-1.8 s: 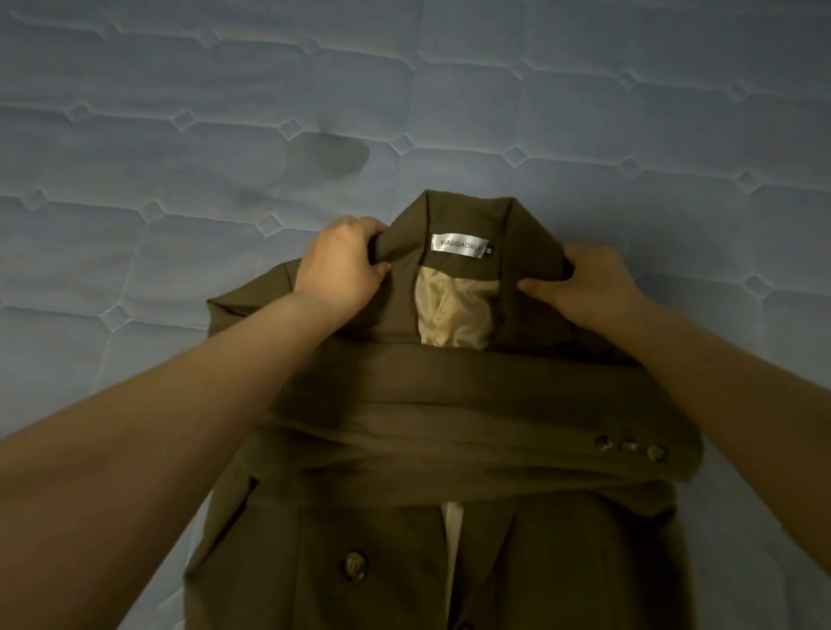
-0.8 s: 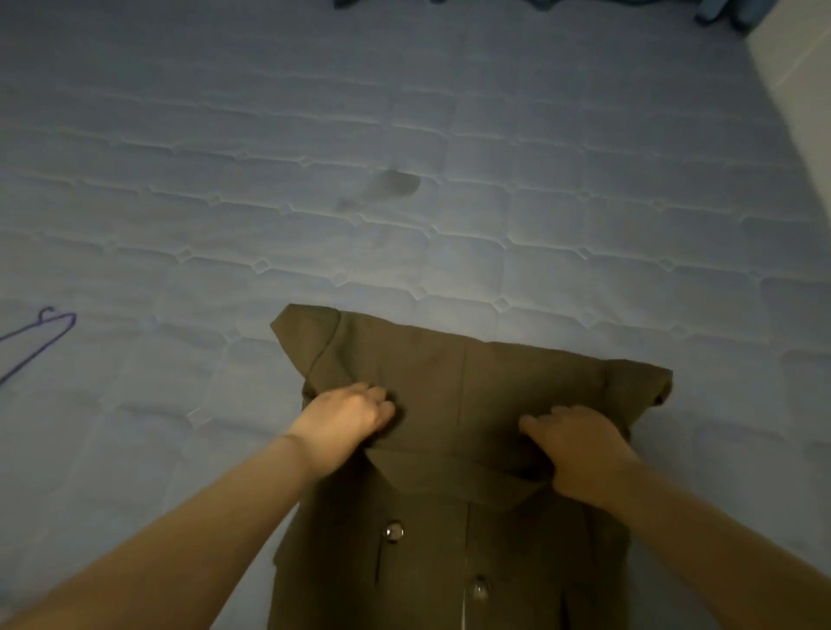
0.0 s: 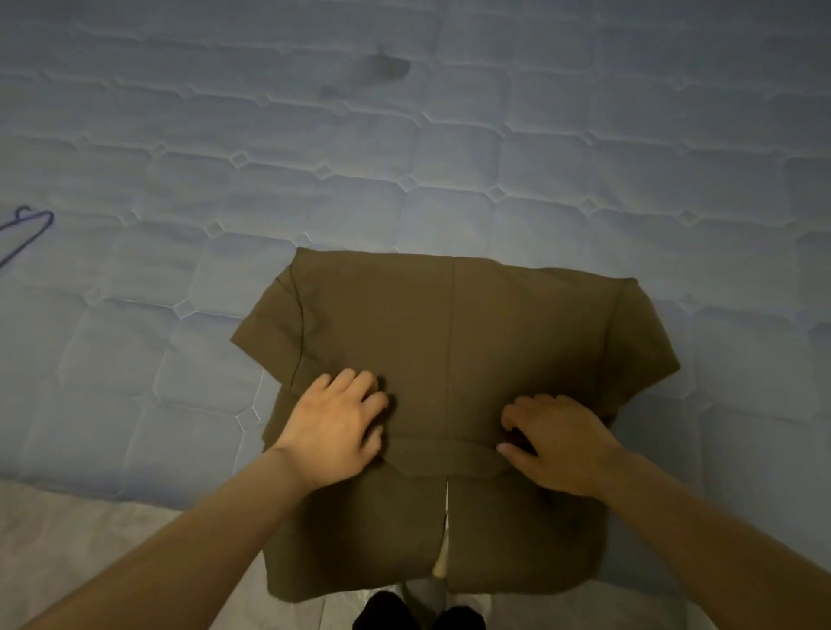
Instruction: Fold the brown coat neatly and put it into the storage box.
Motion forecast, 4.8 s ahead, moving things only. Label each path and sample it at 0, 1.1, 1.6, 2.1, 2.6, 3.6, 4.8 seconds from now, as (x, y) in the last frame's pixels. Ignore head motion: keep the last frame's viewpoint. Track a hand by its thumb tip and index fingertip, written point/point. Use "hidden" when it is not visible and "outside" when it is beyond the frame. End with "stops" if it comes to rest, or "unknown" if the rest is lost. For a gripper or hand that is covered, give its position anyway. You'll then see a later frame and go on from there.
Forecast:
brown coat: (448, 416) (446, 421) (440, 422) (435, 450) (431, 474) (475, 393) (440, 340)
left hand: (384, 431)/(382, 408) (292, 495)/(254, 485) (298, 558)/(280, 542) (269, 568)/(270, 559) (246, 584)/(245, 571) (278, 303)/(303, 307) (289, 346)/(236, 318)
right hand: (493, 437)/(500, 420) (562, 555)/(572, 590) (540, 597)/(564, 576) outside/(582, 624) outside (704, 336)/(656, 349) (415, 261)/(433, 253)

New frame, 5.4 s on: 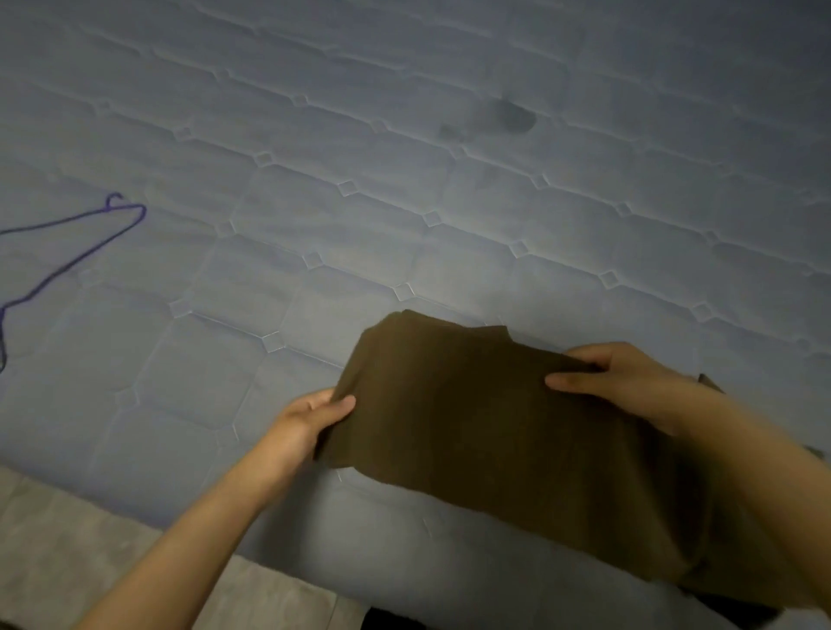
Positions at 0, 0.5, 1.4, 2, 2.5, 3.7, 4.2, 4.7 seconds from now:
brown coat: (539, 455) (539, 440) (582, 460) (576, 454) (575, 457) (594, 466) (599, 452) (597, 441)
left hand: (367, 390)/(377, 402) (392, 352)/(385, 346) (423, 352)/(408, 374) (396, 328)/(388, 357) (384, 327)/(365, 347) (597, 442)/(577, 411) (682, 398)/(620, 395) (659, 377)/(618, 371)
right hand: (543, 379)/(533, 375) (510, 359)/(510, 362) (577, 388)/(616, 427) (571, 367)/(608, 403) (633, 324)/(627, 353) (759, 459)/(782, 468) (742, 406)/(730, 399) (747, 452)/(715, 451)

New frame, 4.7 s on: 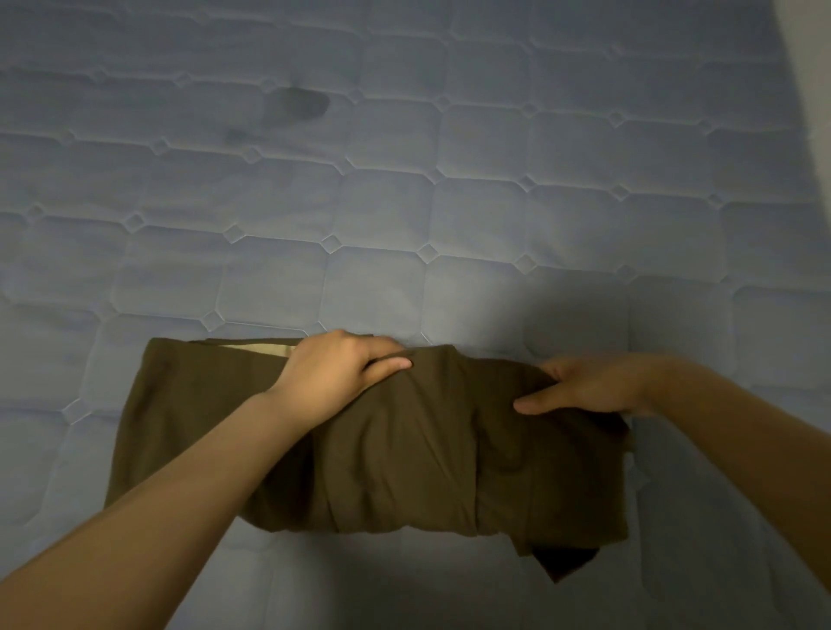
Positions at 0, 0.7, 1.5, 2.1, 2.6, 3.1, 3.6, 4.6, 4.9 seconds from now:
brown coat: (370, 442) (377, 439) (382, 434) (379, 438) (411, 394) (439, 165) (381, 429) (366, 459) (353, 449)
left hand: (411, 360)/(407, 356) (394, 356)/(370, 340) (392, 348)/(364, 345) (389, 344)/(363, 349) (384, 281)/(380, 313) (254, 93)/(270, 94) (304, 538)/(268, 550) (318, 355)/(311, 409) (302, 354)/(301, 391)
right hand: (511, 414)/(502, 416) (546, 363)/(570, 358) (546, 520)/(555, 496) (490, 525)/(462, 543) (396, 468)/(399, 440) (517, 230)/(567, 194) (403, 583)/(437, 516) (438, 396)/(455, 454) (406, 390)/(476, 340)

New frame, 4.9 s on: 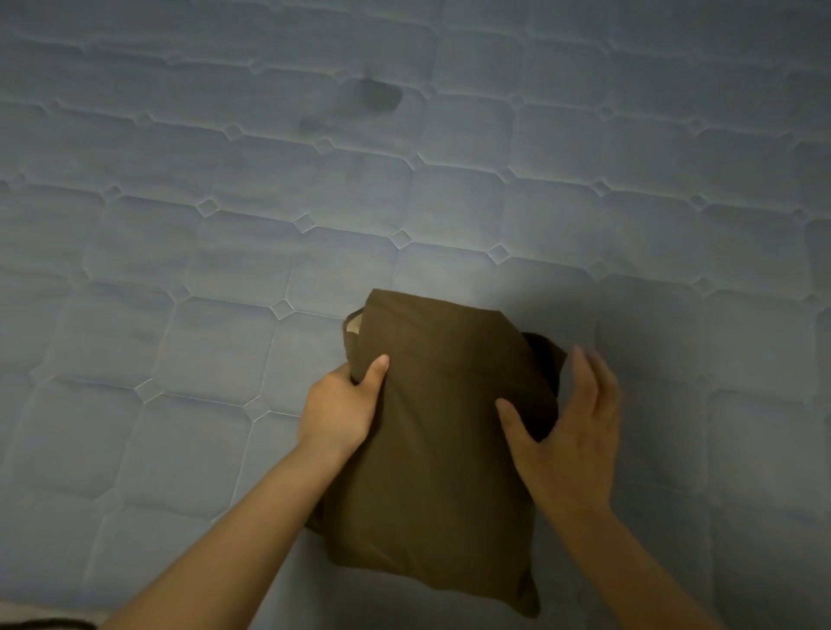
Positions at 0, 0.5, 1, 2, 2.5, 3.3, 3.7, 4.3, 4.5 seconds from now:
brown coat: (439, 448) (431, 450) (428, 450) (394, 434) (401, 434) (424, 437) (441, 440) (252, 376) hidden
left hand: (385, 349)/(380, 386) (385, 353)/(382, 365) (329, 323)/(349, 322) (326, 363)/(347, 360) (341, 366)/(361, 381) (363, 371)/(357, 377) (390, 360)/(377, 367) outside/(91, 230) unknown
right hand: (498, 393)/(570, 347) (442, 407)/(480, 358) (435, 389)/(467, 340) (288, 327)/(294, 323) (381, 341)/(408, 285) (435, 398)/(476, 356) (518, 357)/(580, 376) outside/(373, 21) unknown

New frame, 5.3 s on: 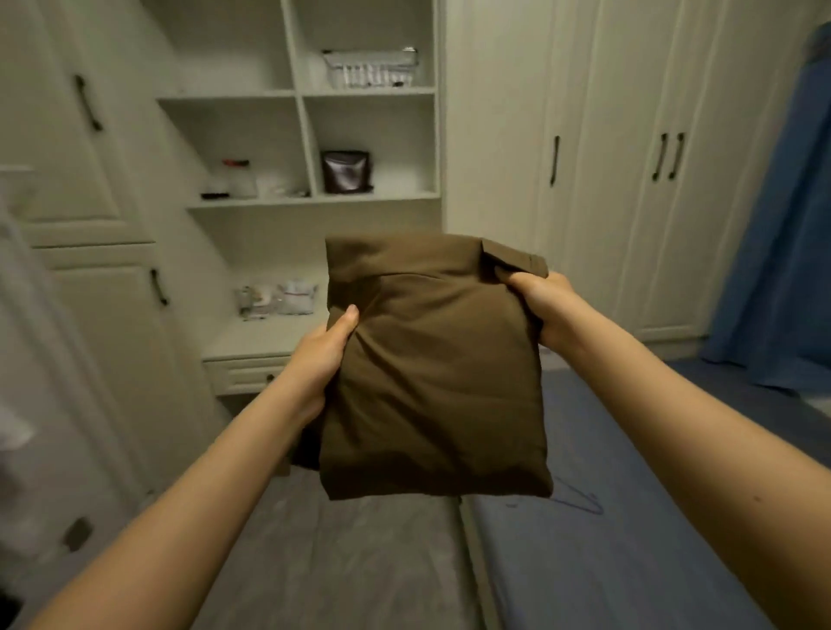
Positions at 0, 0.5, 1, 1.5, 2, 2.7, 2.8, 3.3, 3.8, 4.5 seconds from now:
brown coat: (435, 366) outside outside hidden hidden outside outside outside outside outside
left hand: (357, 300)/(362, 313) outside outside unknown
right hand: (494, 272)/(497, 274) (39, 334)/(66, 341) outside unknown

